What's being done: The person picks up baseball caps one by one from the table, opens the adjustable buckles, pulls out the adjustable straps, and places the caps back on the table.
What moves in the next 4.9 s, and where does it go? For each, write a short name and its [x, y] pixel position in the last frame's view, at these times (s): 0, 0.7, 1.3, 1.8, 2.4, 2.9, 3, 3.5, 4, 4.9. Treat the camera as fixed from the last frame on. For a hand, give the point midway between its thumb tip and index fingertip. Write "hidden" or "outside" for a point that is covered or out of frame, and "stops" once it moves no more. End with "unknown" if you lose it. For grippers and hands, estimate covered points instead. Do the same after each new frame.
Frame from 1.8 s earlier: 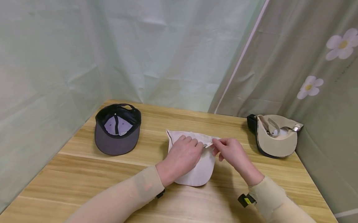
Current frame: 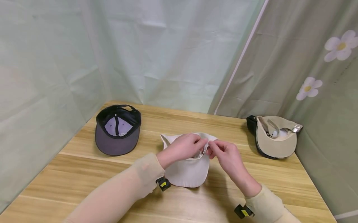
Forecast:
left hand: [198, 146] [194, 147] [192, 147] [190, 146] [188, 147] [187, 147] stops
right hand: [202, 147] [201, 147] [203, 146] [205, 147] [206, 147] [204, 147] [204, 147] [203, 147] [204, 146] [210, 142]

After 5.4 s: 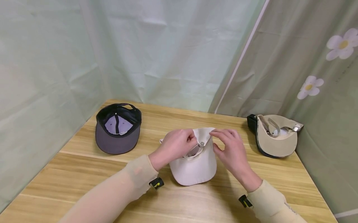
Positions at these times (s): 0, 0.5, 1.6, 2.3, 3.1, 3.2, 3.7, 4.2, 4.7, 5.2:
left hand: [186, 142] [185, 141] [190, 147] [191, 150] [186, 151] [186, 152] [183, 149] [179, 144] stops
right hand: [206, 140] [199, 143] [199, 144] [200, 145] [202, 143] [202, 143] [205, 142] [205, 144] [202, 151] [204, 156]

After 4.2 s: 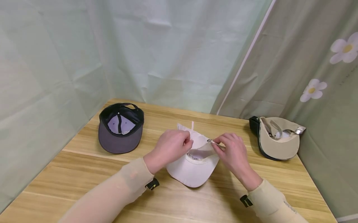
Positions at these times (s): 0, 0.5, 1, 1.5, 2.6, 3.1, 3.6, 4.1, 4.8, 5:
white baseball cap: [194, 156] [193, 155] [192, 155] [194, 156] [197, 157] [198, 155] [199, 153] [201, 150] [214, 142] hidden
left hand: [182, 144] [180, 144] [181, 146] [171, 143] [167, 150] [168, 150] [169, 150] [171, 150] [173, 149] unknown
right hand: [207, 145] [204, 152] [206, 157] [213, 161] [208, 178] [210, 174] [212, 166] [215, 159] [229, 151] unknown

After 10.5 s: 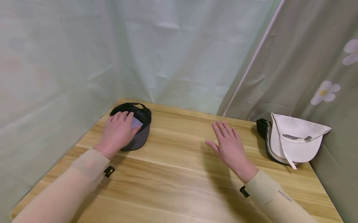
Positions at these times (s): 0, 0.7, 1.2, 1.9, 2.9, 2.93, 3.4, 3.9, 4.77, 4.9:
dark gray baseball cap: [130, 126] [130, 126] [130, 126] [134, 127] [162, 135] [162, 135] [176, 140] [191, 148] [202, 157] [202, 157]
left hand: [129, 120] [112, 117] [104, 124] [109, 126] [138, 132] [138, 132] [152, 137] [165, 145] [176, 152] [176, 153]
right hand: [204, 133] [185, 133] [178, 135] [176, 137] [187, 141] [187, 141] [195, 146] [206, 150] [216, 162] [217, 160]

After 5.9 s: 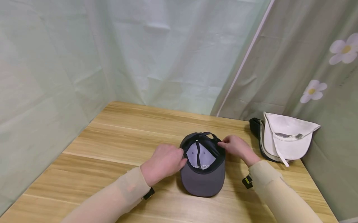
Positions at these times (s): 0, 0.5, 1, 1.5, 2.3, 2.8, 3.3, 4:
dark gray baseball cap: [202, 164] [203, 165] [202, 165] [201, 167] [199, 170] [200, 170] [201, 171] [198, 172]
left hand: [175, 161] [175, 162] [177, 150] [182, 142] [192, 141] stops
right hand: [214, 145] [213, 142] [212, 139] [211, 141] [208, 144] stops

